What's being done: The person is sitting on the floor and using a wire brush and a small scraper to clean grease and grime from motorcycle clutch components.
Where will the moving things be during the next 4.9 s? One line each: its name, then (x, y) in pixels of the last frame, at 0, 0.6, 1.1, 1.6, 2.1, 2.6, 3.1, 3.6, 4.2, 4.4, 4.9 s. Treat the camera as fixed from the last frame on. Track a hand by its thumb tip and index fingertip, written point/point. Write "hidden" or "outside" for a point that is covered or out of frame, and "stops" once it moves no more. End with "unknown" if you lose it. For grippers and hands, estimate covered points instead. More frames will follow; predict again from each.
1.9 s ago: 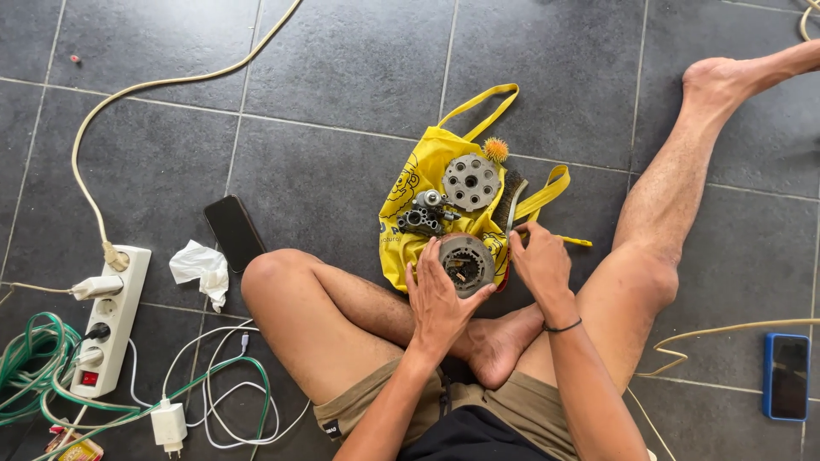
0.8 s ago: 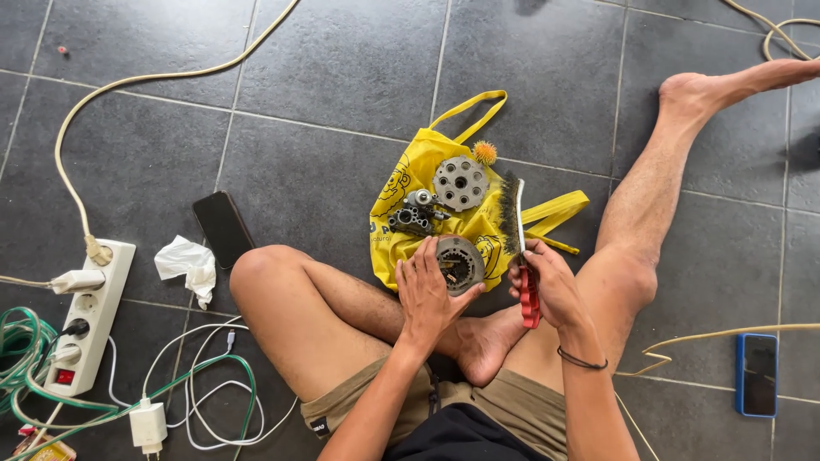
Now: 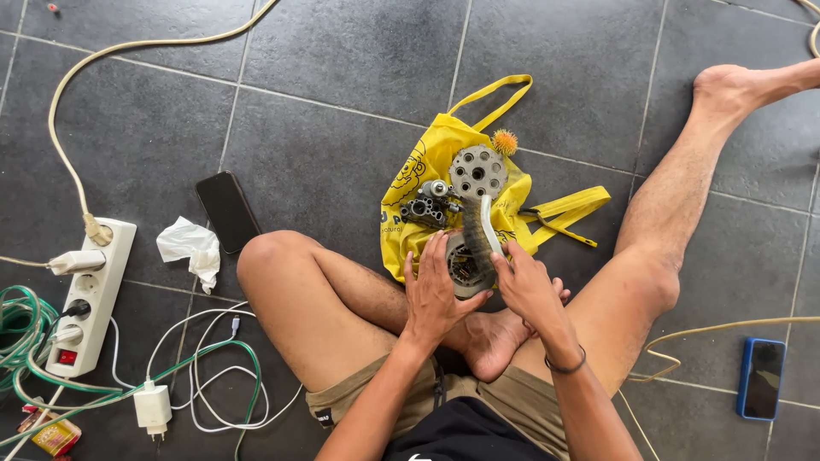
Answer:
red-handled wire brush: (498, 256) (494, 237) (493, 226) (489, 213) (494, 217) (489, 209) (510, 241) (513, 258) (500, 243) (510, 266) (492, 252)
left hand: (491, 291)/(448, 235) (492, 288)/(447, 236) (493, 290)/(447, 235) (492, 290)/(448, 235) (491, 289)/(447, 234) (491, 290)/(447, 236) (489, 293)/(451, 231) (494, 279)/(451, 213) (491, 275)/(458, 220) stops
right hand: (497, 254)/(499, 255) (487, 231)/(492, 235) (489, 221)/(498, 229) (484, 212)/(497, 216) (488, 214)/(498, 217) (480, 207)/(491, 212) (511, 245)/(508, 244) (514, 272)/(517, 254) (498, 255)/(500, 245) (510, 278)/(513, 268) (495, 266)/(497, 250)

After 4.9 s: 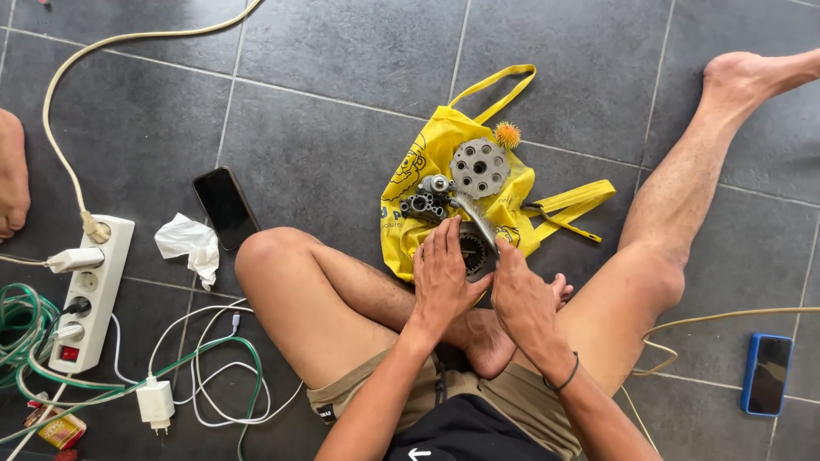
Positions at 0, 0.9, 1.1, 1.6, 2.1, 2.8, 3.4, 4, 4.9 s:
red-handled wire brush: (495, 250) (533, 279) (537, 280) (523, 272) (531, 284) (522, 294) (525, 301) (521, 294) (522, 266)
left hand: (490, 278)/(459, 216) (475, 298)/(469, 221) (486, 293)/(457, 219) stops
right hand: (497, 264)/(499, 247) (538, 283)/(530, 275) (534, 276)/(534, 282) (516, 250)/(517, 270) (522, 243)/(519, 275) (515, 266)/(520, 288) (514, 276)/(524, 296) (511, 272)/(525, 291) (515, 242)/(525, 259)

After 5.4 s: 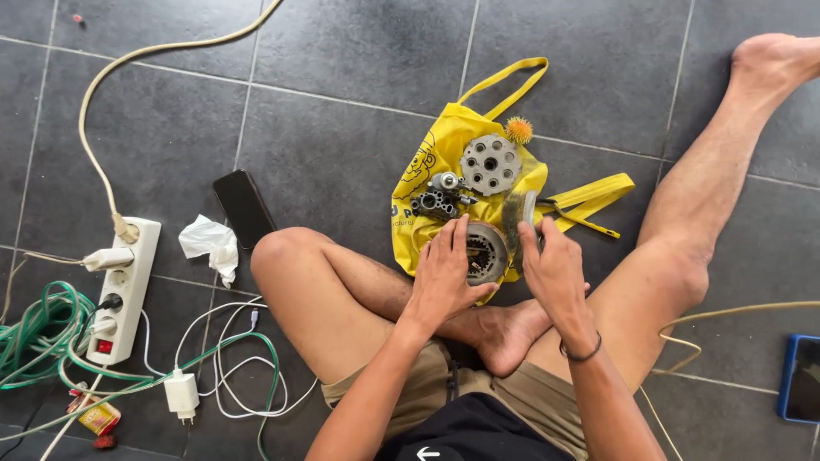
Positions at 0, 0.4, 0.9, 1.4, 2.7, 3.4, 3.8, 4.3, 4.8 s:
red-handled wire brush: (530, 250) (522, 230) (520, 230) (536, 299) (584, 297) (586, 304) (596, 277) (525, 198) (522, 196)
small thin yellow-handled brush: (583, 222) (583, 222) (583, 222) (583, 222) (583, 222) (583, 222) (583, 222) (583, 222) (567, 204)
left hand: (495, 290)/(466, 214) (495, 289)/(467, 214) (497, 288)/(466, 214) (497, 290)/(464, 214) (491, 292)/(476, 213) (492, 291)/(476, 215) (492, 294)/(476, 214) (511, 266)/(477, 217) (510, 263)/(478, 219)
right hand: (524, 222)/(533, 243) (519, 201)/(527, 221) (515, 207)/(523, 224) (526, 273)/(541, 288) (541, 283)/(548, 280) (539, 292)/(544, 283) (549, 256)/(555, 246) (520, 170)/(521, 158) (567, 211)/(570, 195)

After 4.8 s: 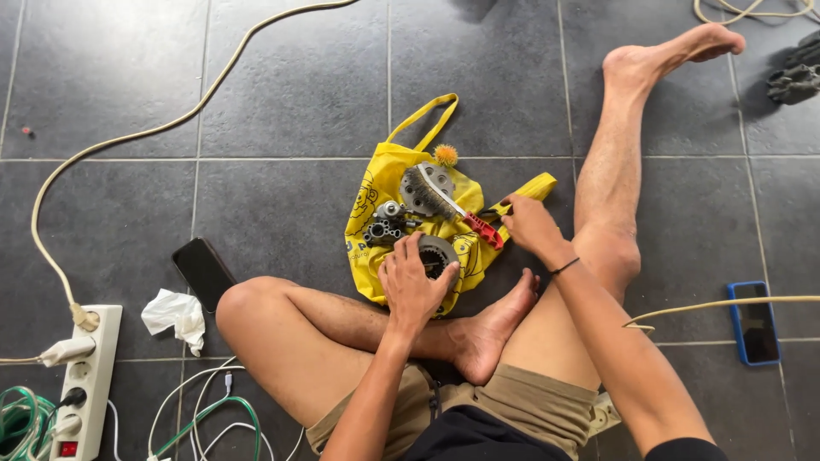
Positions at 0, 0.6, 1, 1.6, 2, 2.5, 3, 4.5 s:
small thin yellow-handled brush: (504, 210) (539, 206) (607, 170) (594, 206) (405, 357) (429, 335) (505, 283) (474, 269)
left hand: (456, 266)/(420, 234) (456, 263)/(420, 233) (458, 262)/(417, 234) (451, 258)/(417, 235) (435, 262)/(420, 239) (424, 261)/(408, 230) (459, 302)/(430, 231) (460, 293)/(422, 224)
right hand: (504, 216)/(503, 202) (537, 207)/(535, 200) (615, 154)/(600, 156) (595, 179)/(563, 193) (389, 357)/(398, 364) (412, 337)/(410, 346) (500, 282)/(490, 274) (475, 275)/(467, 260)

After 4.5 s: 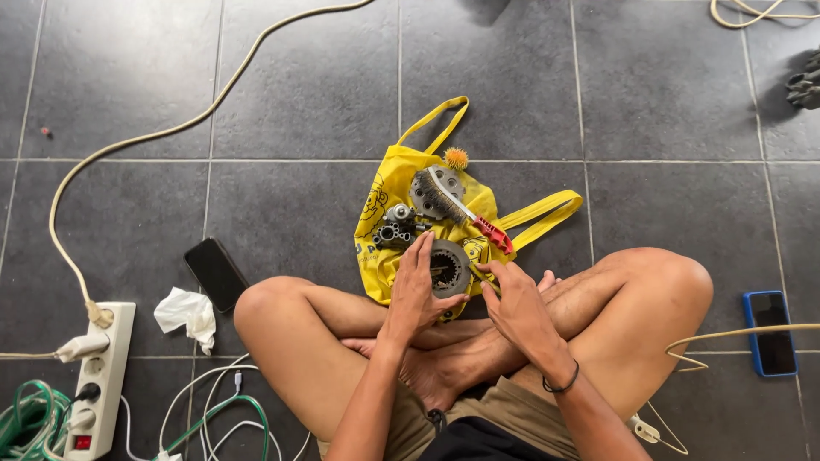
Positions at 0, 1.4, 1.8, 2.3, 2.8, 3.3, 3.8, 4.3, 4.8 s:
right hand: (485, 282)/(478, 266) (473, 279)/(472, 273) (473, 272)/(472, 268) (473, 270)/(469, 263) (470, 267)/(468, 265) (473, 274)/(470, 265) stops

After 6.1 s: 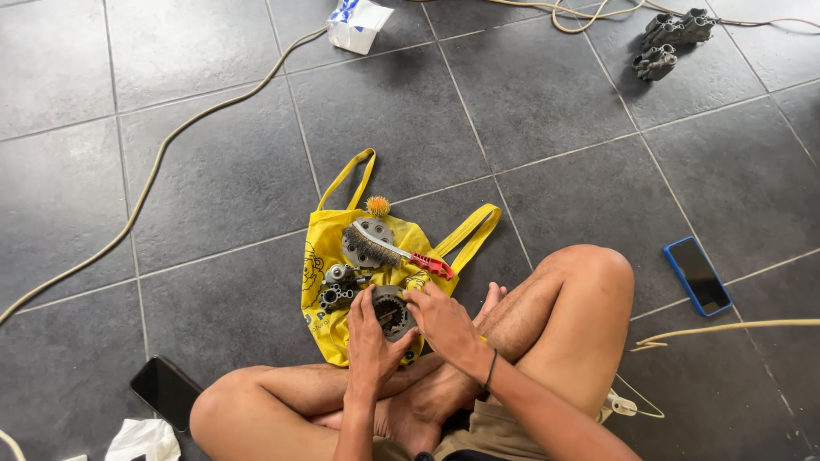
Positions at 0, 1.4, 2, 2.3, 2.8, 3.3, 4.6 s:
right hand: (409, 305)/(406, 298) (408, 310)/(406, 301) (401, 300)/(401, 293) (415, 315)/(415, 307) (421, 322)/(419, 314) (423, 317)/(421, 311) (425, 316)/(421, 310)

